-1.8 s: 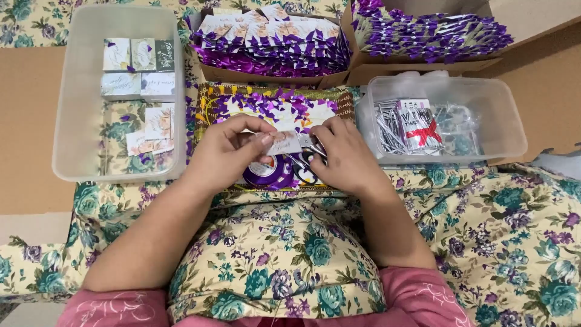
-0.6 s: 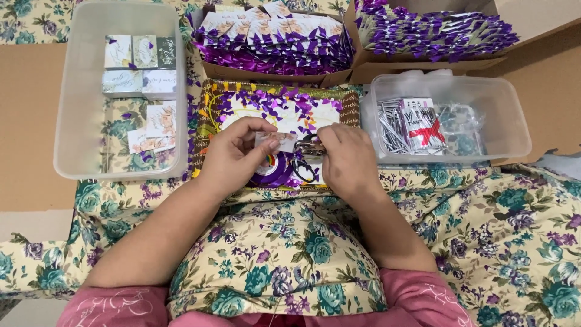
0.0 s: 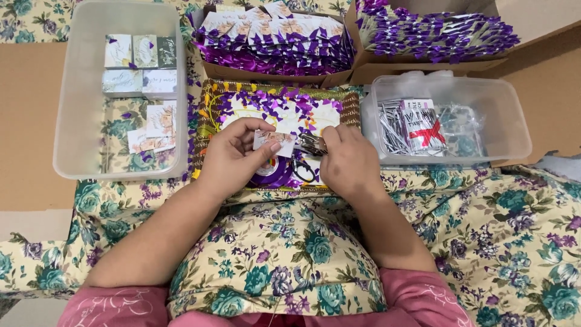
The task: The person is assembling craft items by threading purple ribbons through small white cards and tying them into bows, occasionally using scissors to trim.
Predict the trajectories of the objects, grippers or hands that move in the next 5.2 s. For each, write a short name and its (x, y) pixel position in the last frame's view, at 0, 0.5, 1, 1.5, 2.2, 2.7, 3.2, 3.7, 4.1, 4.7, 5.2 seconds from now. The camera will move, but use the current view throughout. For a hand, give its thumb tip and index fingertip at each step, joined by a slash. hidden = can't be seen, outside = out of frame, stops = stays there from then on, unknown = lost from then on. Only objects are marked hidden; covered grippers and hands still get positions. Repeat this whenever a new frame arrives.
small white floral card: (276, 144) (275, 148) (275, 148) (274, 149) (274, 148) (267, 139) (276, 140) (277, 145) (278, 150) (284, 158) (286, 164)
metal hole punch: (312, 144) (303, 152) (305, 154) (306, 155) (306, 151) (307, 138) (301, 122) stops
left hand: (274, 145)/(273, 129) (277, 150)/(276, 136) (278, 148)/(274, 135) (279, 148)/(276, 135) (279, 147)/(275, 136) (265, 138)/(269, 126) (269, 138)/(269, 128) (270, 144)/(271, 132) (272, 148)/(271, 133) (281, 157)/(279, 139) (283, 159)/(281, 140)
right hand: (330, 156)/(328, 144) (319, 161)/(319, 150) (309, 157)/(321, 155) (307, 156)/(320, 155) (298, 161)/(321, 152) (320, 146)/(322, 139) (304, 158)/(294, 156) (302, 161)/(305, 158) (315, 152)/(316, 150) (303, 142)/(301, 141) (299, 145)/(297, 140)

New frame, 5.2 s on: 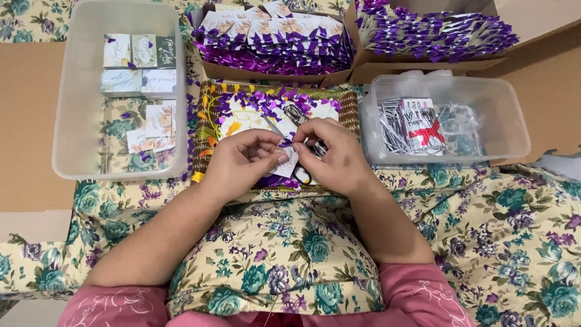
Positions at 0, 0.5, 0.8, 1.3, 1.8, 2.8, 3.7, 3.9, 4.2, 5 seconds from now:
small white floral card: (286, 163) (283, 166) (282, 167) (282, 172) (281, 175) (283, 177) (291, 176) (290, 177) (290, 175) hidden
short purple ribbon piece: (287, 143) (290, 148) (283, 153) (287, 155) (282, 154) (283, 150) (287, 156) (286, 155) (289, 156) (301, 170)
left hand: (283, 159)/(280, 140) (281, 147)/(281, 142) (278, 154)/(280, 149) (281, 152)/(281, 150) (275, 153)/(276, 149) (279, 153)/(279, 148) (288, 168)/(288, 153) (285, 163)/(286, 148) (284, 165)/(284, 152) (292, 173)/(299, 172)
right hand: (298, 144)/(297, 140) (301, 146)/(293, 143) (304, 153)/(287, 138) (291, 164)/(290, 135) (290, 159)/(283, 151) (287, 158)/(282, 154) (294, 156)/(292, 152) (295, 156)/(292, 154) (301, 158)/(299, 147) (309, 162)/(304, 154)

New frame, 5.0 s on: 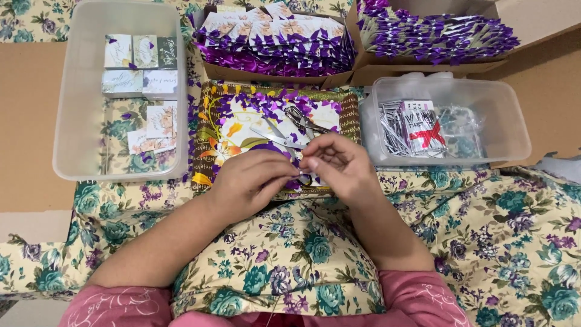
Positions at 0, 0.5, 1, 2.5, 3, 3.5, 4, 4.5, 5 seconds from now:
short purple ribbon piece: (302, 172) (299, 178) (303, 179) (298, 178) (300, 176) (306, 189) (303, 178) (298, 174) (300, 165)
left hand: (293, 175)/(300, 174) (291, 191)/(301, 191) (296, 182)/(300, 180) (291, 179)/(297, 181) (290, 184)/(297, 185) (295, 192)/(303, 193) (293, 181)/(300, 180) (296, 177)/(297, 171) (293, 172)/(293, 153)
right hand: (310, 163)/(305, 156) (301, 182)/(299, 167) (305, 172)/(327, 173) (301, 172)/(300, 172) (303, 180)/(301, 175) (306, 178)/(306, 181) (310, 181)/(302, 176) (304, 173)/(302, 174) (308, 168)/(307, 156)

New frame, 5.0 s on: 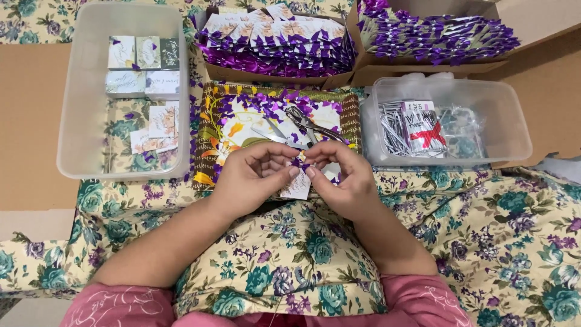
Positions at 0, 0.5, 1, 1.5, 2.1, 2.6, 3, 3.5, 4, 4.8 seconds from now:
small white floral card: (296, 185) (300, 190) (299, 188) (294, 186) (297, 186) (301, 169) (300, 174) (294, 175) (294, 172) (381, 110)
short purple ribbon piece: (300, 164) (301, 170) (299, 168) (300, 165) (299, 163) (300, 152) (299, 155) (297, 159) (295, 158) hidden
left hand: (293, 171)/(293, 152) (302, 178)/(303, 164) (290, 163)/(295, 161) (292, 165)/(294, 165) (290, 164)/(293, 164) (289, 160)/(284, 134) (293, 165)/(294, 148) (293, 164)/(292, 158) (292, 161)/(293, 157) (281, 149)/(287, 143)
right hand: (308, 168)/(307, 155) (309, 170)/(318, 164) (309, 168)/(322, 167) (304, 170)/(315, 159) (302, 169)/(312, 150) (304, 165)/(315, 144) (306, 161)/(314, 147) (302, 161)/(307, 147) (304, 161)/(299, 152) (421, 109)/(408, 105)

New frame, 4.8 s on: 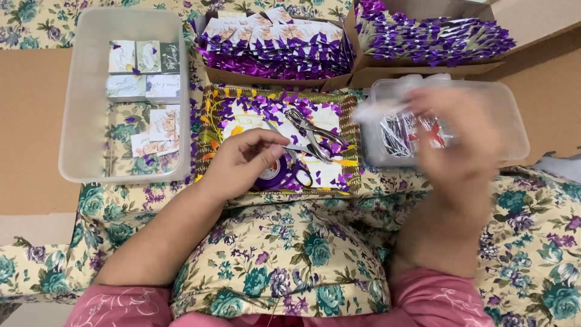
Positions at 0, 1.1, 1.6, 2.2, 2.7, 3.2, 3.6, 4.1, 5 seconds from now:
small white floral card: (379, 110) (456, 13) hidden hidden hidden hidden hidden hidden hidden
left hand: (281, 150)/(286, 143) (272, 144)/(278, 140) (273, 144)/(278, 141) (252, 131)/(264, 125) (254, 132)/(266, 126) (268, 155)/(270, 134) (277, 153)/(281, 148) (284, 164)/(281, 152) (271, 155)/(279, 133)
right hand: (419, 109)/(406, 105) (466, 4)/(460, 7) (465, 9)/(455, 13) (410, 39)/(399, 39) (285, 183)/(284, 175) (288, 165)/(288, 159) (291, 161)/(289, 153) (294, 148)/(292, 140) (300, 134)/(300, 129)

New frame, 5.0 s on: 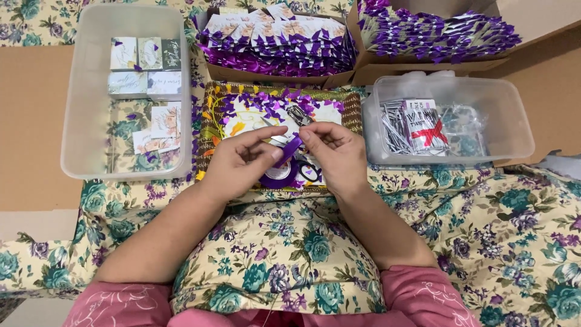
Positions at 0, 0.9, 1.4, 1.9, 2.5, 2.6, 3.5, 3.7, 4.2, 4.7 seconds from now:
black-handled scissors: (300, 158) (300, 158) (300, 158) (300, 148) (316, 140) (312, 145) (312, 168) (311, 168) (307, 171) (308, 172)
left hand: (273, 153)/(281, 131) (285, 162)/(287, 127) (272, 149)/(287, 145) (261, 140)/(266, 124) (264, 141)/(265, 121) (264, 141)/(265, 121) (272, 163)/(278, 135) (276, 165)/(283, 139) (279, 171)/(287, 147) (279, 172)/(286, 148)
right hand: (302, 132)/(303, 127) (301, 139)/(312, 129) (308, 147)/(317, 143) (314, 172)/(309, 145) (335, 173)/(325, 142) (335, 182)/(325, 149) (331, 192)/(311, 161) (325, 192)/(309, 162) (322, 199)/(308, 166) (323, 196)/(312, 166)

